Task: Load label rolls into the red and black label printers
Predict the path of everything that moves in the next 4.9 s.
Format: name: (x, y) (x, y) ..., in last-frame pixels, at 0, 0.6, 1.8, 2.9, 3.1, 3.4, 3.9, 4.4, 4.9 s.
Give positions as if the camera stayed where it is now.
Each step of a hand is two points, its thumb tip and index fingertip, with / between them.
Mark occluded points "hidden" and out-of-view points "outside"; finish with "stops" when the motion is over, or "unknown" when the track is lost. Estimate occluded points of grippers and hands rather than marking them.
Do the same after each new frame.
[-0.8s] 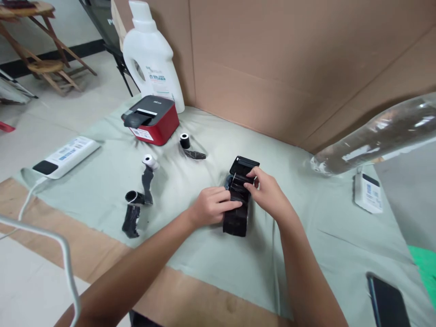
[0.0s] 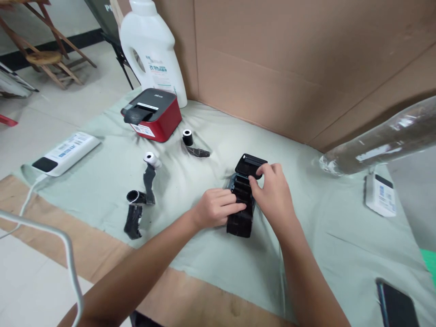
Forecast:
black label printer: (243, 198) (240, 203) (239, 204) (240, 206) (240, 206) (240, 207) (238, 206) (237, 200) (238, 201)
left hand: (240, 208)/(244, 206) (235, 225)/(237, 227) (238, 227)/(236, 229) (236, 228)/(241, 228) (236, 228)/(241, 229) (235, 227)/(239, 228) (234, 228)/(238, 228) (225, 203)/(233, 192) (216, 198)/(234, 192)
right hand: (253, 177)/(253, 173) (254, 188)/(251, 185) (248, 192)/(246, 181) (247, 192)/(246, 181) (247, 192)/(246, 181) (247, 193)/(246, 180) (242, 189)/(246, 180) (249, 193)/(244, 176) (249, 195)/(240, 178)

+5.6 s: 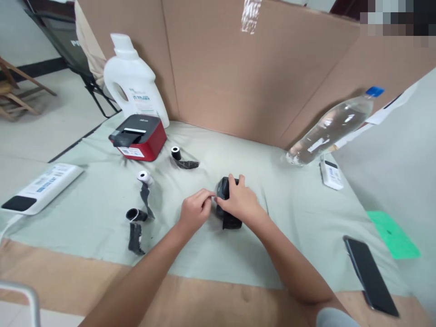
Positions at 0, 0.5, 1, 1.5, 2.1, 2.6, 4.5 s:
black label printer: (230, 202) (244, 196) (310, 187) (314, 188) stops
red label printer with black lid: (140, 138) (140, 138) (140, 138) (140, 138) (140, 138) (140, 138) (133, 122)
left hand: (208, 198)/(216, 199) (209, 199)/(217, 200) (211, 200)/(220, 201) (211, 201)/(220, 202) (213, 202)/(221, 204) (213, 202)/(222, 203) (101, 118)/(108, 114)
right hand: (217, 197)/(230, 176) (243, 202)/(249, 179) (304, 182)/(318, 174) (261, 177)/(269, 166) (253, 181)/(256, 174) (254, 181)/(257, 173) unknown

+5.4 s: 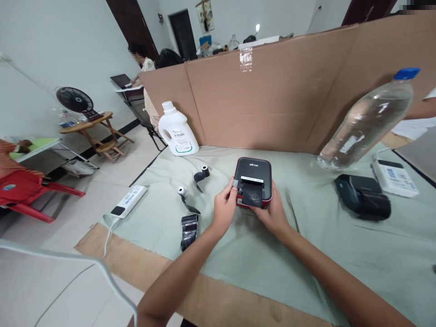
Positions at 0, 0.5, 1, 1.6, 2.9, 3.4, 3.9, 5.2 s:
black label roll with wide hollow core: (189, 221) (189, 221) (180, 217) (170, 201) (172, 206) stops
left hand: (236, 186)/(234, 177) (233, 192)/(235, 185) (184, 214)/(181, 215) (179, 191)/(180, 188) (243, 186)/(228, 188) (241, 187)/(229, 189) stops

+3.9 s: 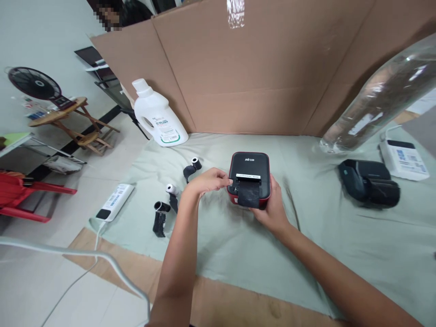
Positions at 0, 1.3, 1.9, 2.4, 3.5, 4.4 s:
black label roll with matte tail: hidden (248, 180) (249, 177) (241, 168) (178, 181) hidden
left hand: (234, 183)/(221, 185) (234, 186)/(223, 186) (245, 172)/(250, 172) (235, 171)/(238, 163) (180, 179)/(171, 180) (195, 166)/(194, 158)

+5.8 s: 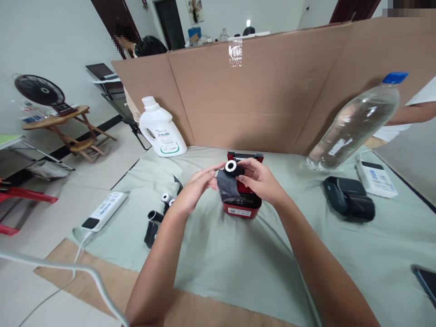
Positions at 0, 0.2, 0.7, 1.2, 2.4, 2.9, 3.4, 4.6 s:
black label roll with white core: (232, 170) (235, 174) (237, 177) (236, 179) (238, 175) (236, 176) (237, 171) (234, 175)
left hand: (218, 170)/(223, 163) (225, 175)/(228, 169) (236, 178)/(235, 174) (237, 179)/(233, 178) (234, 183)/(223, 163) (238, 187)/(231, 165) (235, 184)/(228, 164) (233, 177)/(236, 175)
right hand: (236, 176)/(236, 167) (234, 180)/(234, 170) (241, 186)/(232, 172) (240, 184)/(233, 177) (248, 180)/(239, 161) (244, 180)/(235, 169) (244, 175)/(238, 165) (240, 183)/(233, 175)

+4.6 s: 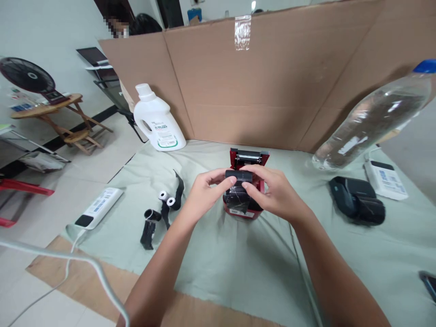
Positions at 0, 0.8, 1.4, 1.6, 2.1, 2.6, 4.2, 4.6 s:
black label roll with white core: (239, 176) (238, 180) (243, 179) (244, 182) (242, 181) (245, 184) hidden hidden
left hand: (238, 178)/(241, 175) (238, 184)/(239, 179) (241, 196)/(231, 173) (243, 213)/(239, 180) (237, 206)/(231, 176) (239, 209)/(234, 179) (232, 186)/(224, 193) (229, 186)/(225, 190)
right hand: (245, 185)/(237, 176) (243, 187)/(236, 176) (248, 180)/(242, 178) (252, 183)/(248, 180) (249, 183)/(246, 179) (267, 155)/(267, 151) (261, 193)/(253, 170) (260, 190)/(257, 172)

